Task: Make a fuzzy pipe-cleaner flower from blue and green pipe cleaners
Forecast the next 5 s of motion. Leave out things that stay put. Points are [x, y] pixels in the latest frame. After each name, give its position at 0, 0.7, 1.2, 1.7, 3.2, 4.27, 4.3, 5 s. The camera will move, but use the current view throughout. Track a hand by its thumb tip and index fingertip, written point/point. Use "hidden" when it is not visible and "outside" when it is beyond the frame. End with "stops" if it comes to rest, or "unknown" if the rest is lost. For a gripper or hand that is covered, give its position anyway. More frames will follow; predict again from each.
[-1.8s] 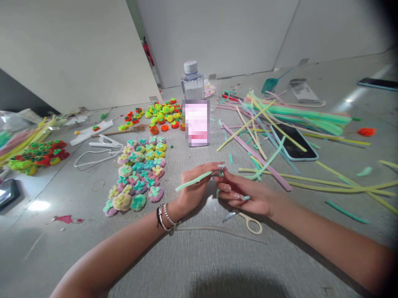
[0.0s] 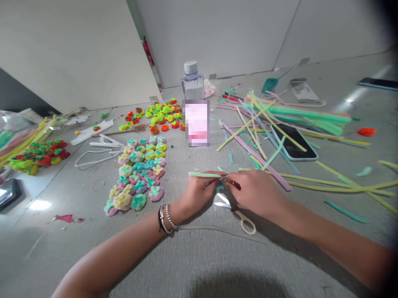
blue and green pipe-cleaner flower: [220, 179] [217, 172] [218, 165] [221, 170] [219, 170] [223, 175] [223, 175] [224, 166]
left hand: [219, 178]/[229, 177] [221, 171]/[223, 164] [219, 169]/[217, 157] [223, 173]/[226, 160] [223, 185]/[218, 152] [222, 170]/[228, 173] [222, 170]/[228, 173] [223, 169]/[228, 166]
right hand: [228, 182]/[232, 191] [221, 176]/[223, 182] [230, 163]/[229, 160] [227, 168]/[225, 165] [218, 176]/[216, 165] [219, 180]/[217, 171] [219, 180]/[217, 171] [221, 173]/[223, 158]

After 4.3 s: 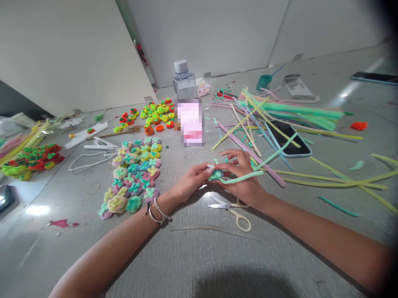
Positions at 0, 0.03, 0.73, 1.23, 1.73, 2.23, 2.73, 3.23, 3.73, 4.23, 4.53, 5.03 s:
blue and green pipe-cleaner flower: [216, 175] [216, 175] [217, 165] [208, 163] [211, 166] [216, 170] [214, 169] [213, 167] [212, 165] [211, 168] [209, 165] [212, 169]
left hand: [215, 169]/[222, 172] [215, 169]/[221, 172] [217, 169]/[221, 165] [207, 163]/[203, 160] [210, 165]/[208, 160] [213, 169]/[220, 161] [213, 165]/[214, 162] [211, 166]/[213, 162] [216, 170]/[218, 156] [216, 169]/[217, 159] [211, 164]/[212, 155] [216, 168]/[213, 155]
right hand: [213, 179]/[211, 170] [213, 179]/[211, 171] [215, 172]/[216, 157] [215, 181]/[214, 180] [217, 180]/[217, 181] [221, 169]/[229, 175] [221, 171]/[226, 178] [218, 176]/[223, 182] [216, 174]/[222, 181] [214, 178]/[220, 184] [219, 172]/[215, 159] [216, 175]/[211, 163]

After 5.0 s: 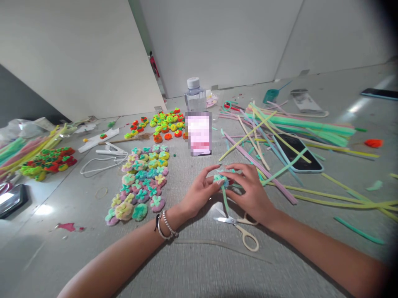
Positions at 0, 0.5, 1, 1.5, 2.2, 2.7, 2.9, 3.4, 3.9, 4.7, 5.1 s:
left hand: [225, 180]/[221, 166] [227, 183]/[224, 169] [228, 187]/[223, 169] [228, 185]/[222, 168] [227, 196]/[226, 169] [230, 192]/[227, 169] [230, 192]/[227, 169] [230, 189]/[227, 170] stops
right hand: [224, 187]/[220, 175] [226, 187]/[222, 182] [225, 187]/[220, 179] [224, 187]/[219, 178] [223, 187]/[218, 186] [227, 184]/[222, 184] [229, 184]/[223, 184] [229, 183]/[221, 182] [226, 184]/[221, 181] stops

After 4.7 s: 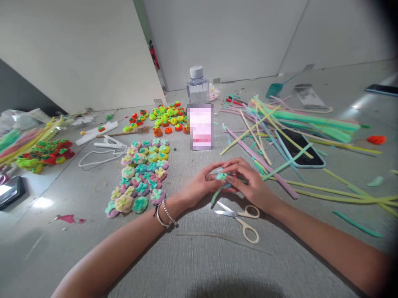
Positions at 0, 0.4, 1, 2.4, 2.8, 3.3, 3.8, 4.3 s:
left hand: [228, 182]/[229, 164] [229, 182]/[229, 164] [229, 183]/[229, 164] [235, 214]/[229, 156] [239, 211]/[228, 160] [225, 172]/[226, 164] [221, 169]/[226, 168] [223, 172]/[231, 181]
right hand: [228, 177]/[222, 175] [228, 177]/[220, 174] [229, 178]/[220, 175] [230, 171]/[233, 176] [231, 169]/[234, 176] [226, 171]/[226, 174] [225, 174]/[225, 178] [228, 177]/[224, 179]

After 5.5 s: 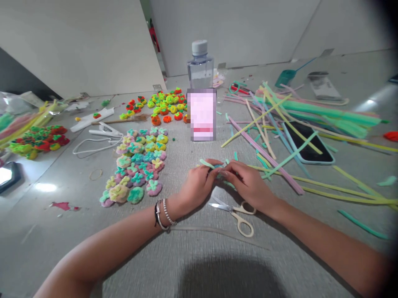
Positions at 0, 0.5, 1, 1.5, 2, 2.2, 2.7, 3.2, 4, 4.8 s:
left hand: [218, 168]/[224, 167] [220, 171]/[225, 167] [220, 171]/[225, 174] [215, 163]/[218, 168] [216, 162]/[220, 164] [218, 163]/[224, 166] [222, 165]/[226, 178] [234, 183]/[234, 164] [224, 169]/[227, 159] [224, 172]/[227, 159]
right hand: [222, 172]/[224, 179] [221, 173]/[224, 181] [225, 178]/[223, 184] [221, 178]/[226, 182] [224, 179]/[223, 179] [225, 176]/[223, 177] [223, 180]/[223, 176] [226, 175]/[228, 173] [229, 167]/[234, 180] [225, 170]/[228, 182]

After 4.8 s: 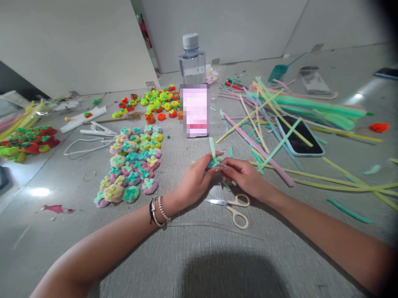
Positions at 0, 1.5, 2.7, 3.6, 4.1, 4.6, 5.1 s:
left hand: [218, 167]/[221, 155] [217, 165]/[224, 160] [217, 166]/[223, 162] [215, 160]/[222, 157] [220, 166]/[221, 154] [221, 167]/[219, 163] [219, 160]/[213, 174]
right hand: [219, 165]/[222, 177] [220, 172]/[226, 176] [220, 174]/[224, 179] [220, 171]/[223, 168] [223, 170]/[223, 168] [229, 162]/[225, 152] [230, 159]/[233, 169]

